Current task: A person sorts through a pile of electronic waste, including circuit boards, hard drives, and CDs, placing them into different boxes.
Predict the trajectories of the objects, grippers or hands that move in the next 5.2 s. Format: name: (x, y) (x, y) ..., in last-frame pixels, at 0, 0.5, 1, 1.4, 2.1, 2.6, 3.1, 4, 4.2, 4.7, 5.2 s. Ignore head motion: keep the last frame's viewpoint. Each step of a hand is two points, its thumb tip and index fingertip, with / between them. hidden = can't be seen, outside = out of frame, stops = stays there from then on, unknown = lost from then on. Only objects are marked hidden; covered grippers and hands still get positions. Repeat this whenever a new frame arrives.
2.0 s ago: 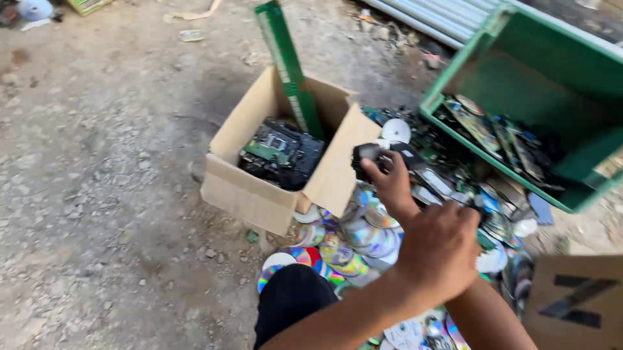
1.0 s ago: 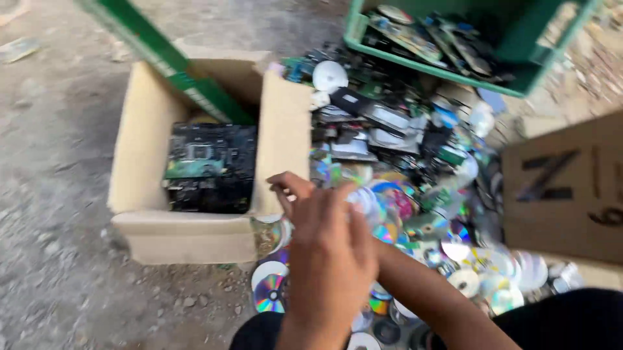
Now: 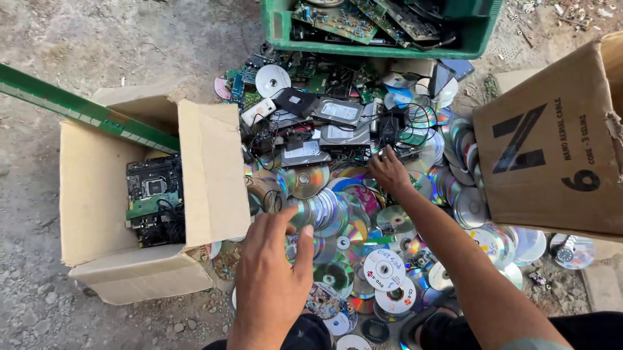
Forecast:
black power adapter with tangled cord: (387, 136) (390, 153) (415, 121) (402, 113) (426, 133) (384, 164) (338, 168) (371, 190) (377, 198) (342, 179) (365, 219)
left hand: (307, 229)/(298, 212) (323, 220)/(313, 203) (382, 214)/(357, 171) (392, 189)/(361, 155) (466, 232)/(418, 160) (405, 180)/(391, 173) (327, 157)/(340, 162) (368, 190)/(388, 188) (371, 201)/(403, 200) (331, 179)/(365, 177) (383, 251)/(389, 247)
right hand: (375, 171)/(370, 160) (387, 179)/(386, 147) (401, 149)/(419, 98) (389, 139)/(397, 97) (432, 108)/(424, 108) (403, 195)/(418, 149) (412, 200)/(426, 143) (473, 176)/(431, 156) (473, 180)/(431, 151) (401, 219)/(391, 190) (390, 211)/(397, 222)

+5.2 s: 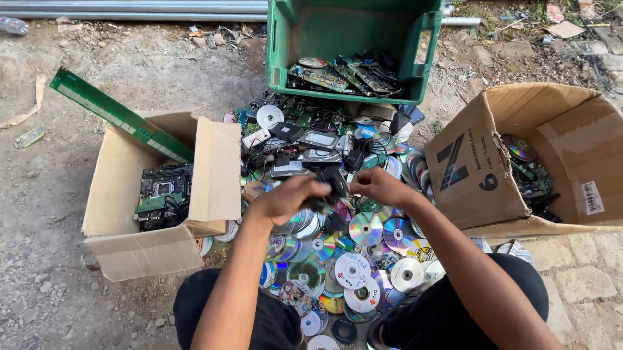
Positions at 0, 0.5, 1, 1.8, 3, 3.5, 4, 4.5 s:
black power adapter with tangled cord: (328, 188) (325, 186) (341, 224) (334, 199) (330, 180) (363, 159) (395, 83) (390, 77)
left hand: (331, 183)/(340, 193) (333, 190)/(327, 192) (335, 221)/(345, 218) (326, 184)/(333, 199) (323, 160)/(306, 171) (348, 193)/(324, 187) unknown
right hand: (347, 185)/(352, 195) (342, 197)/(345, 210) (348, 223)/(354, 217) (343, 197)/(337, 192) (340, 185)/(339, 177) (358, 163)/(364, 164) (398, 85)/(404, 89) (359, 148)/(357, 145)

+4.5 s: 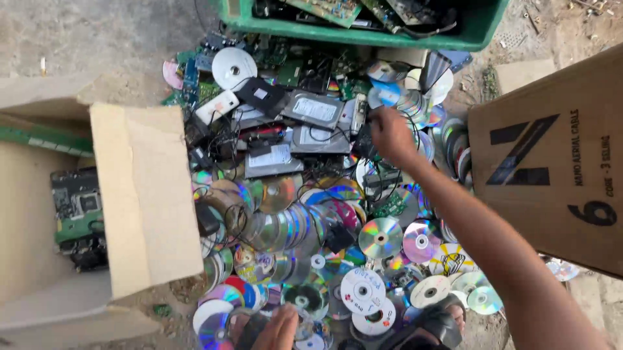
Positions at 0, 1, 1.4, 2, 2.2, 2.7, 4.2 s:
black wall adapter with long thin cord: (368, 141) (328, 268) (355, 334) (343, 276) (341, 278) outside outside
left hand: (290, 338)/(292, 313) (347, 307)/(315, 272) (359, 349)/(344, 284) (339, 304)/(285, 254) (322, 298)/(311, 270) outside outside
right hand: (375, 123)/(372, 118) (314, 294)/(322, 247) (417, 308)/(413, 277) (369, 301)/(364, 294) (352, 320)/(353, 329) (395, 344)/(395, 329) (462, 309)/(446, 302)

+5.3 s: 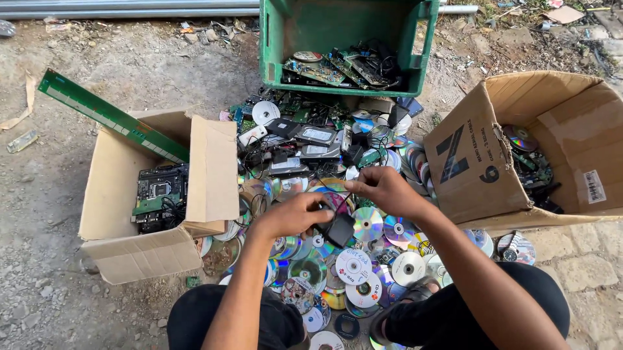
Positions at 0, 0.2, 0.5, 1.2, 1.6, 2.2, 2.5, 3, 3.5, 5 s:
black wall adapter with long thin cord: (337, 227) (327, 182) (314, 172) (315, 164) (328, 215) (318, 172) (311, 178) (308, 188) (332, 229) (330, 198)
left hand: (329, 212)/(329, 211) (321, 183)/(315, 184) (299, 171)/(304, 170) (295, 166)/(297, 168) (312, 195)/(319, 201) (302, 173)/(300, 175) (292, 171)/(300, 176) (308, 183)/(302, 187) (324, 207)/(322, 211) (321, 185)/(318, 194)
right hand: (348, 186)/(359, 197) (340, 203)/(335, 209) (335, 203)/(342, 214) (330, 220)/(327, 193) (349, 202)/(348, 205) (336, 209)/(331, 204) (337, 198)/(342, 203) (340, 193)/(336, 194) (349, 187)/(346, 189) (326, 225)/(328, 180)

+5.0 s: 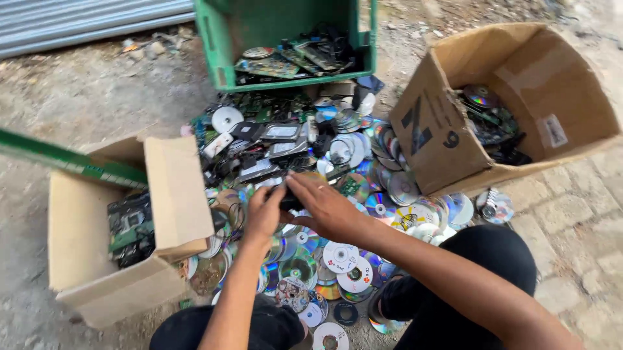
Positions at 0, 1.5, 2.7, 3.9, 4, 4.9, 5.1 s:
black wall adapter with long thin cord: (291, 195) (505, 144) stops
large black plug adapter with cord: (338, 172) (338, 172) (338, 172) (338, 172) (338, 172) (308, 197) (301, 203)
left hand: (283, 183)/(284, 192) (282, 215)/(279, 212) (282, 205)/(271, 200) (281, 150)/(289, 177) (281, 144)/(279, 166) (233, 131)/(251, 125) (203, 129)/(191, 142)
right hand: (293, 222)/(286, 178) (490, 97)/(498, 98) (333, 174)/(336, 172) (321, 77)/(326, 84) (326, 95)/(326, 105) (281, 186)/(289, 185) (289, 171)/(292, 171)

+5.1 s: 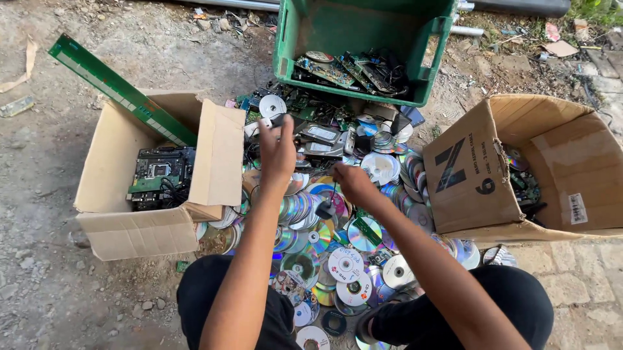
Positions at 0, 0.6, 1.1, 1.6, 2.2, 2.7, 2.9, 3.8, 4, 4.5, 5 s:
large black plug adapter with cord: (326, 209) (350, 202) (354, 198) (344, 183) (327, 160) (337, 173) (352, 187) (355, 182) (330, 151) (355, 193) (324, 145)
left hand: (289, 113)/(263, 121) (296, 141)/(292, 134) (359, 206)/(359, 181) (353, 192)/(351, 165) (335, 166)/(319, 144) (344, 179)/(333, 160) (355, 192)/(355, 170) (351, 181)/(353, 165) (333, 158)/(330, 148) (358, 198)/(355, 175) (323, 154)/(317, 143)
right hand: (332, 176)/(333, 176) (374, 131)/(368, 141) (407, 124)/(429, 123) (346, 189)/(342, 183) (368, 170)/(368, 170) (376, 157)/(376, 154) (376, 153)/(377, 155) (377, 151)/(375, 158) (348, 177)/(342, 185) (373, 176)/(379, 172) (354, 177)/(345, 176)

